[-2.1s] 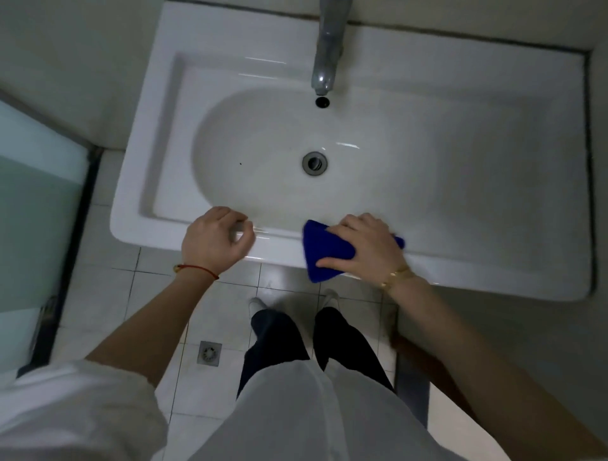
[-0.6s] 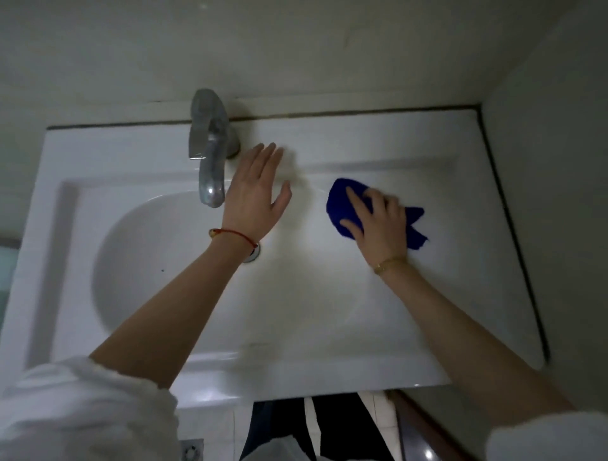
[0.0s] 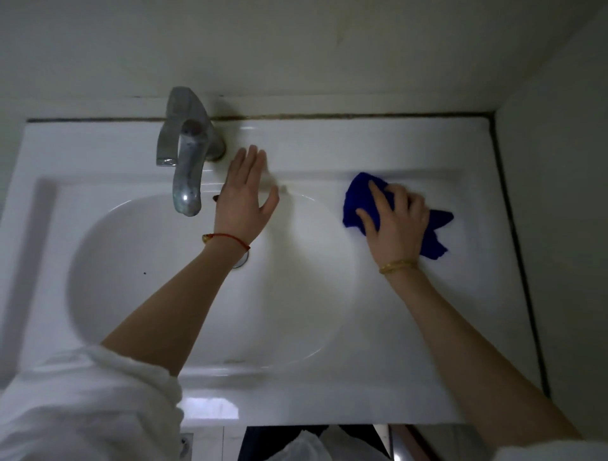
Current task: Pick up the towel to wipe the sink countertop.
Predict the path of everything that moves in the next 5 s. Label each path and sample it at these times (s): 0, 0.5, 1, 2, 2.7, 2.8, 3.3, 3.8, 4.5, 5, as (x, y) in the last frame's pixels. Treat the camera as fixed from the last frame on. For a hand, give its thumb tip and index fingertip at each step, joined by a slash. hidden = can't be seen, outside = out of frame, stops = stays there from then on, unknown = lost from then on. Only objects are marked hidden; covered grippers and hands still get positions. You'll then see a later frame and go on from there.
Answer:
blue towel: (385, 211) (347, 150) (346, 149) (339, 146) (315, 146) (346, 145) (306, 149) (305, 148) (358, 147) (352, 146)
left hand: (273, 186)/(257, 153) (275, 167)/(259, 135) (268, 164)/(260, 135) (269, 165)/(260, 136) (268, 166)/(258, 135) (266, 166)/(257, 134) (258, 168)/(247, 139) stops
right hand: (364, 208)/(375, 186) (327, 146)/(337, 120) (319, 146)/(331, 121) (313, 142)/(327, 121) (291, 152)/(297, 124) (321, 148)/(330, 122) (285, 154)/(287, 126) (284, 153)/(284, 127) (337, 145)/(344, 121) (329, 145)/(336, 122)

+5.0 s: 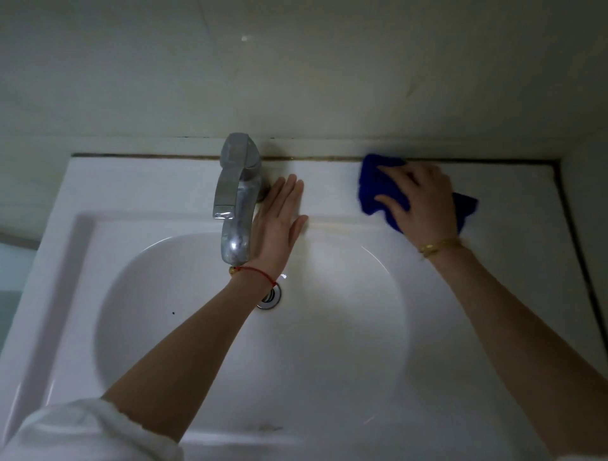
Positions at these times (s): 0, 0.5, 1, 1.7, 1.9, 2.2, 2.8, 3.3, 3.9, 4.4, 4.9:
blue towel: (406, 193) (407, 194) (440, 198) (468, 199) (413, 203) (503, 198) (516, 223) (504, 201) (443, 193) (420, 249) (438, 268)
left hand: (303, 214)/(296, 181) (303, 213)/(296, 182) (334, 210)/(319, 173) (345, 208)/(334, 174) (348, 209)/(335, 174) (377, 210)/(365, 169) (386, 210)/(371, 171) (383, 210)/(371, 171) (341, 212)/(327, 171) (346, 212)/(332, 172) (365, 219)/(358, 180)
right hand: (380, 191)/(388, 167) (381, 191)/(389, 167) (417, 193)/(431, 171) (447, 184)/(470, 175) (390, 203)/(399, 178) (493, 191)/(517, 179) (506, 213)/(527, 195) (497, 187)/(515, 173) (428, 186)/(447, 173) (404, 254)/(411, 222) (420, 267)/(429, 240)

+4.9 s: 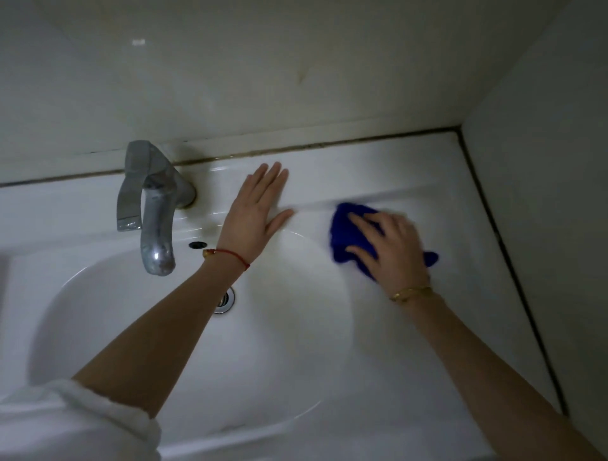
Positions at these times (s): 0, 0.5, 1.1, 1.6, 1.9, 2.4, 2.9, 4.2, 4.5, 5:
blue towel: (369, 240) (397, 248) (414, 232) (400, 233) (385, 262) (390, 259) (431, 182) (452, 203) (441, 249) (391, 280)
left hand: (292, 206)/(281, 170) (288, 205)/(281, 170) (289, 204)/(283, 171) (289, 205)/(283, 171) (289, 205)/(282, 170) (307, 207)/(293, 168) (333, 196)/(324, 158) stops
right hand: (352, 243)/(358, 216) (378, 250)/(391, 222) (402, 229)/(422, 212) (383, 230)/(405, 214) (374, 263)/(381, 234) (382, 255)/(388, 231) (419, 180)/(437, 156) (439, 199)/(471, 173) (430, 252)/(442, 227) (382, 279)/(386, 249)

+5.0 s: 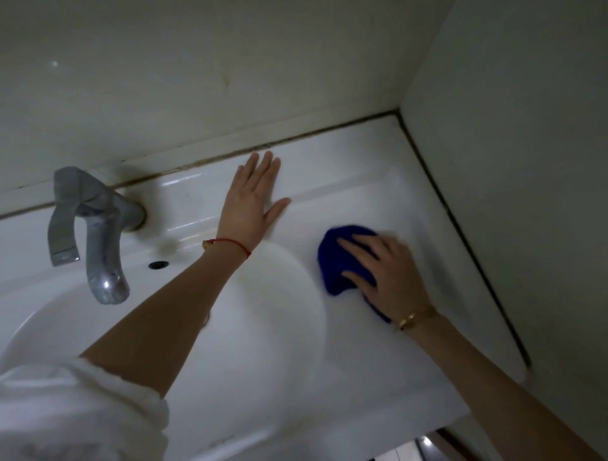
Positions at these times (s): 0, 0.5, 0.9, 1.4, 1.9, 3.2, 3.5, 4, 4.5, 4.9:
blue towel: (354, 266) (359, 255) (331, 256) (333, 262) (333, 257) (347, 223) (363, 236) (362, 247) (361, 254) (325, 259)
left hand: (287, 194)/(273, 158) (287, 195)/(274, 159) (259, 204)/(246, 168) stops
right hand: (346, 266)/(345, 237) (350, 254)/(353, 226) (322, 258)/(323, 228) (325, 263)/(326, 234) (325, 258)/(324, 229) (333, 224)/(345, 200) (353, 236)/(361, 212) (354, 249)/(358, 220) (353, 254)/(355, 227) (319, 262)/(315, 234)

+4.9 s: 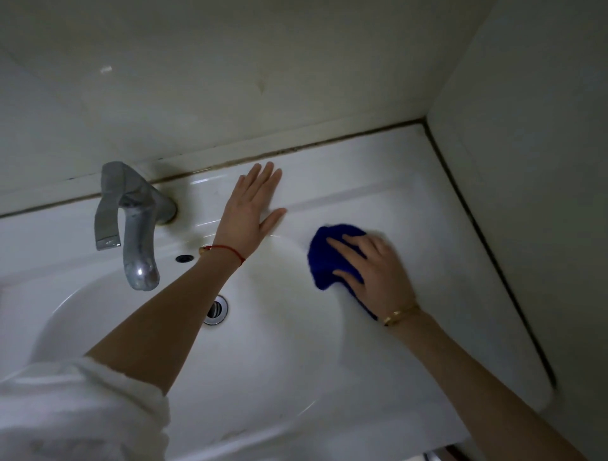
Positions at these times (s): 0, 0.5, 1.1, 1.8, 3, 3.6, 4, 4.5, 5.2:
blue towel: (345, 262) (351, 262) (367, 259) (423, 186) (430, 296) (376, 296) (365, 321) (362, 309) (404, 269)
left hand: (284, 205)/(274, 169) (283, 204)/(274, 169) (285, 204)/(276, 168) (318, 197)/(307, 160) (320, 201)/(323, 167) (317, 200)/(322, 169) (315, 202)/(319, 171) (310, 223)/(308, 189) (323, 257)/(320, 224)
right hand: (338, 264)/(336, 237) (344, 263)/(342, 235) (365, 254)/(361, 228) (414, 190)/(428, 159) (420, 297)/(433, 266) (367, 300)/(367, 268) (357, 325)/(355, 292) (355, 312)/(352, 278) (399, 269)/(402, 240)

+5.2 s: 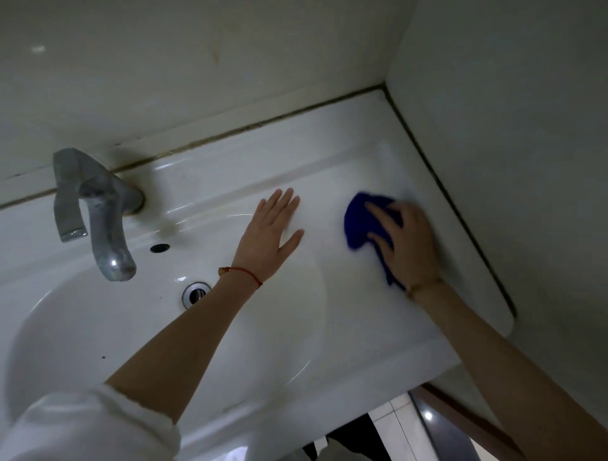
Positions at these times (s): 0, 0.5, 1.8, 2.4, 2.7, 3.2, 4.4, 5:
blue towel: (378, 230) (432, 222) (392, 294) (353, 258) (378, 300) (365, 264) (367, 216) (353, 217)
left hand: (300, 228)/(294, 196) (343, 239)/(336, 204) (348, 326)/(329, 285) (344, 360)/(316, 327) stops
right hand: (373, 230)/(373, 203) (426, 233)/(443, 195) (381, 292)/(377, 259) (344, 263)/(335, 232) (372, 301)/(352, 276) (357, 265)/(344, 235) (357, 215)/(355, 185) (345, 220)/(340, 190)

